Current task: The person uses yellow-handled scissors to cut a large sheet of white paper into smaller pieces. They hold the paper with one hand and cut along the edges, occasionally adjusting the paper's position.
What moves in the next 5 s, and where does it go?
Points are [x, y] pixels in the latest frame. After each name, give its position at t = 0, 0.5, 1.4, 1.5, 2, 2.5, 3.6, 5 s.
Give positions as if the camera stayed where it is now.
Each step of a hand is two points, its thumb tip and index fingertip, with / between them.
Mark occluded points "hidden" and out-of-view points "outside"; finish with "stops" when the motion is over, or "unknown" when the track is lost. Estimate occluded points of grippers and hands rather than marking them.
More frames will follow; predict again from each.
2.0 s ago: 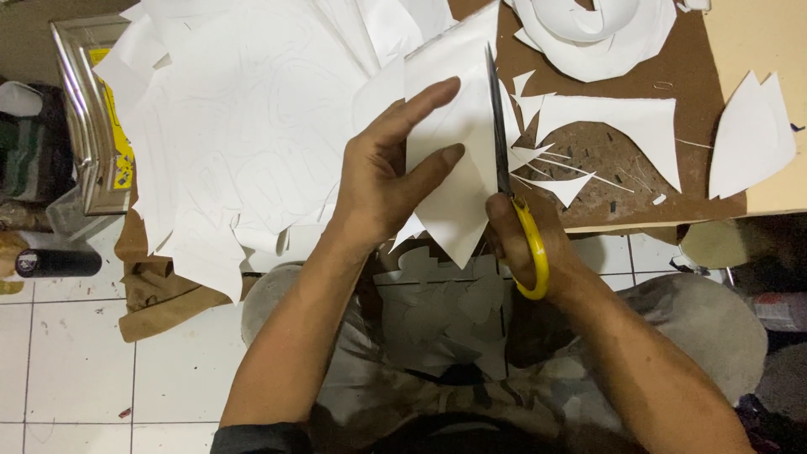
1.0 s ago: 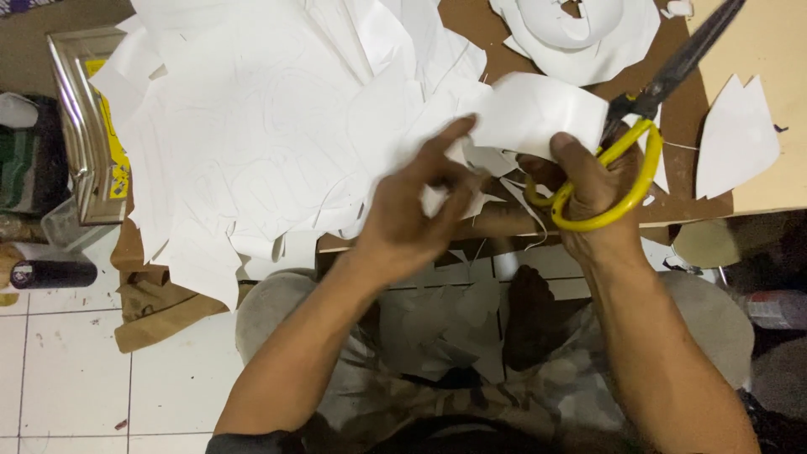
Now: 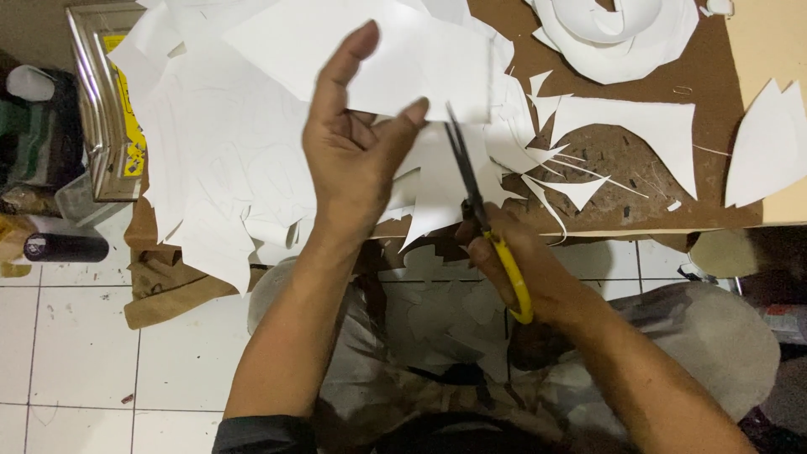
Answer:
yellow-handled scissors: [482, 217] [492, 211] [504, 198] [503, 197] [496, 203] [516, 183] [525, 197] [524, 196]
pointed white paper piece: [378, 61] [403, 71] [419, 83] [419, 84] [403, 83] [432, 95] [425, 102] [429, 111]
left hand: [422, 110]/[366, 34] [447, 130]/[406, 48] [469, 147]/[442, 65] [469, 146]/[442, 65] [443, 130]/[422, 69] [473, 153]/[466, 88] [457, 167]/[456, 100] [456, 162]/[451, 106]
right hand: [471, 244]/[462, 243] [482, 233]/[482, 245] [489, 216]/[486, 220] [491, 216]/[492, 225] [484, 225]/[498, 240] [500, 207]/[487, 197] [514, 223]/[519, 227] [513, 223]/[508, 224]

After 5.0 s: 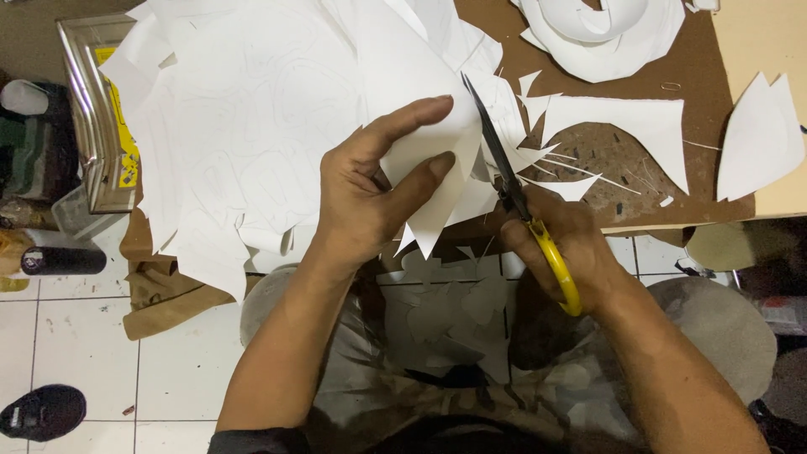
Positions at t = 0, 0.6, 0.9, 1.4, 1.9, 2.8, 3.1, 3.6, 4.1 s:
yellow-handled scissors: [516, 195] [518, 190] [517, 187] outside [774, 154] [563, 160] [592, 152] [627, 128] [495, 225]
pointed white paper piece: [416, 113] [418, 116] [426, 114] [613, 117] [754, 128] stops
curved white paper piece: hidden hidden hidden hidden hidden [496, 148] [504, 161] [496, 134] [384, 89]
left hand: [445, 163]/[438, 108] [439, 166]/[438, 111] [429, 146]/[412, 114] [601, 146]/[612, 97] [538, 173]/[534, 130] [463, 168]/[466, 119] [474, 164]/[433, 87] [450, 184]/[461, 130] [414, 138]/[381, 77]
right hand: [505, 222]/[501, 224] [508, 222]/[506, 222] [500, 206]/[513, 225] outside/[783, 170] [759, 166]/[692, 193] [541, 176]/[528, 200] [528, 190]/[548, 202] [578, 151]/[593, 143] [495, 255]/[474, 256]

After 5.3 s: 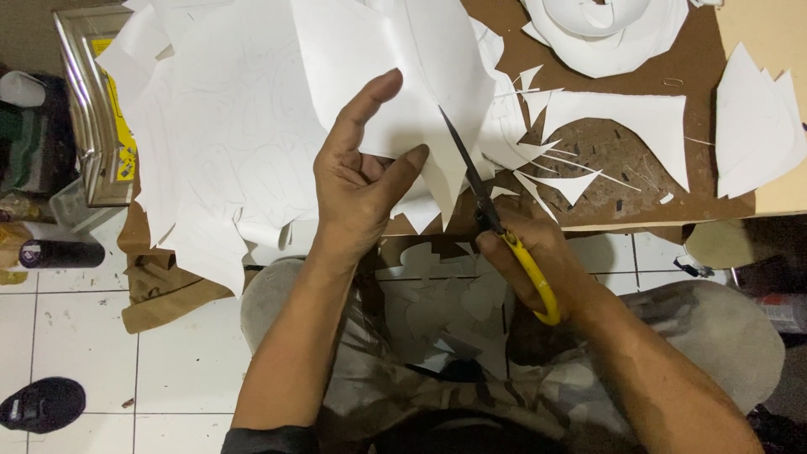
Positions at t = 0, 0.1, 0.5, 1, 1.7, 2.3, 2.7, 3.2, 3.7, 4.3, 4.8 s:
yellow-handled scissors: [490, 214] [492, 212] [500, 204] [500, 190] [512, 175] [504, 200] [610, 134] [545, 144] [526, 180] [471, 224] [479, 211]
curved white paper piece: [385, 88] [379, 88] [419, 98] [434, 136] [454, 157] [444, 221] [405, 119] [479, 141] [383, 100] [314, 79] [366, 95]
left hand: [420, 154]/[394, 84] [420, 159]/[395, 86] [444, 176]/[435, 110] [443, 176]/[429, 105] [458, 195]/[458, 122] [427, 150]/[400, 102] [349, 113]/[337, 115] [460, 165]/[447, 128] [435, 144]/[432, 104] [382, 117]/[351, 66] [432, 148]/[399, 85]
right hand: [483, 241]/[494, 258] [482, 242]/[488, 253] [487, 225]/[491, 241] [489, 213]/[478, 195] [493, 190]/[499, 215] [489, 242]/[506, 249] [568, 150]/[579, 181] [529, 170]/[514, 188] [512, 202]/[501, 216] [464, 258]/[477, 265] [471, 238]/[475, 254]

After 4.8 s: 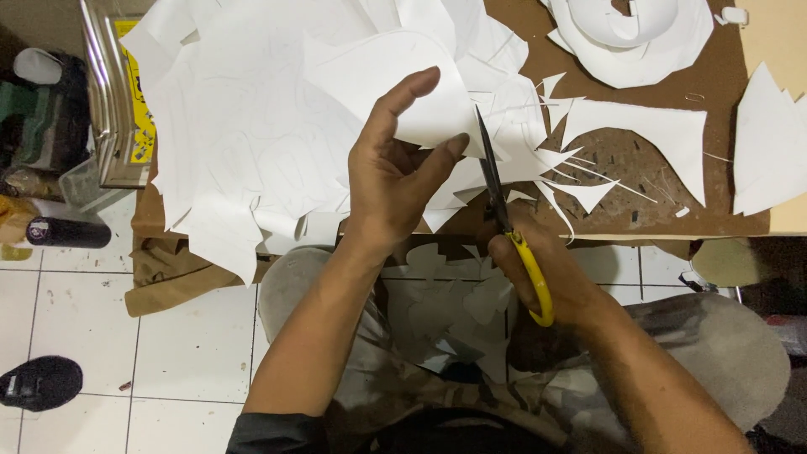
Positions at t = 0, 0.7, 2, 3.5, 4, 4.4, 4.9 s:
yellow-handled scissors: [501, 212] [503, 214] [511, 206] [527, 211] [525, 205] stops
curved white paper piece: [401, 88] [394, 89] [426, 101] [436, 110] [448, 117] [455, 124] [447, 127]
left hand: [462, 145]/[435, 80] [455, 139]/[427, 76] [460, 145]/[449, 93] [461, 161]/[454, 108] [465, 164]/[450, 105] [472, 169]/[459, 109] [460, 172]/[452, 109]
right hand: [492, 238]/[493, 255] [493, 239]/[509, 264] [501, 231]/[513, 254] [516, 236]/[524, 252] [509, 233]/[500, 211] [510, 226]/[495, 199] [517, 231]/[513, 236]

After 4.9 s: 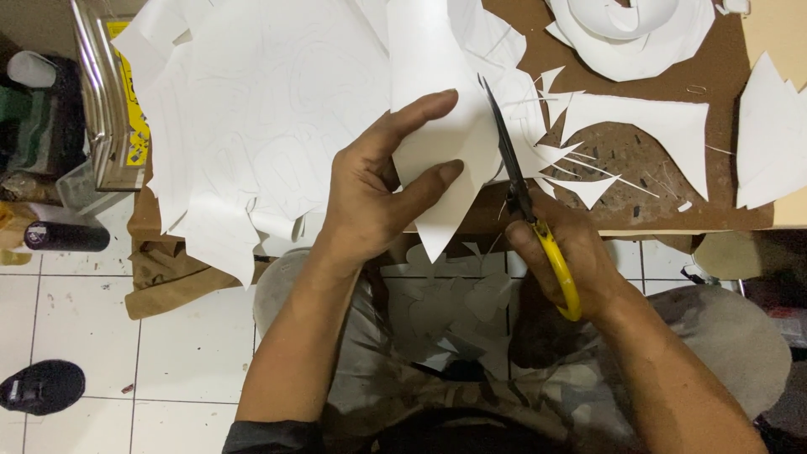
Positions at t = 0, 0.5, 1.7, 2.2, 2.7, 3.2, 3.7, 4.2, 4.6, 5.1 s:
yellow-handled scissors: [522, 199] [525, 208] [515, 203] [514, 208] [513, 199] [509, 197] [547, 180] outside outside outside
curved white paper piece: [439, 124] [433, 124] [435, 129] [431, 132] [462, 142] [455, 142] [456, 167] [618, 162] outside outside
left hand: [453, 169]/[444, 104] [442, 172]/[441, 108] [454, 166]/[445, 110] [439, 154]/[438, 111] [468, 171]/[461, 119] [462, 176]/[458, 119] [453, 171]/[449, 119] [600, 170]/[617, 114] [657, 176]/[697, 127] [553, 143]/[539, 129]
right hand: [513, 227]/[509, 232] [509, 235]/[523, 246] [505, 231]/[490, 230] [504, 237]/[530, 262] [501, 225]/[503, 217] [499, 227]/[499, 221] [528, 199]/[504, 218] outside outside/[791, 226] outside/[772, 218]

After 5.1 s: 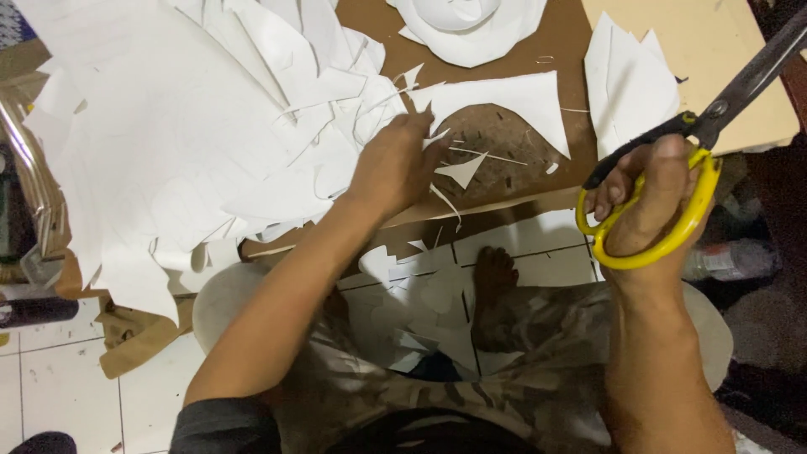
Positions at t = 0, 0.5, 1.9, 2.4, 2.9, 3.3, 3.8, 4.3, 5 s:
yellow-handled scissors: [700, 131] [713, 129] [612, 115] [547, 121] [497, 140] [465, 153] [434, 170] [475, 151] [534, 134]
arch-shaped white paper scrap: [514, 95] [506, 94] [468, 292] hidden hidden hidden hidden hidden hidden
jagged white paper sheet: hidden hidden hidden [367, 167] [367, 190] [316, 119] [372, 154] [322, 129] [449, 210]
left hand: [449, 142]/[436, 130] [555, 102]/[555, 81] [427, 262]/[465, 249] [327, 209]/[324, 210] [321, 199]/[301, 224] [278, 164]/[285, 148] [350, 174]/[339, 142] [291, 153]/[287, 149] [416, 242]/[417, 168]
right hand: [672, 144]/[627, 177] [664, 142]/[630, 195] [583, 127]/[561, 169] [521, 136]/[514, 175] [472, 154]/[482, 184] [437, 177]/[430, 197] [375, 206]/[403, 189] [457, 182]/[442, 197] [495, 199]/[508, 184]

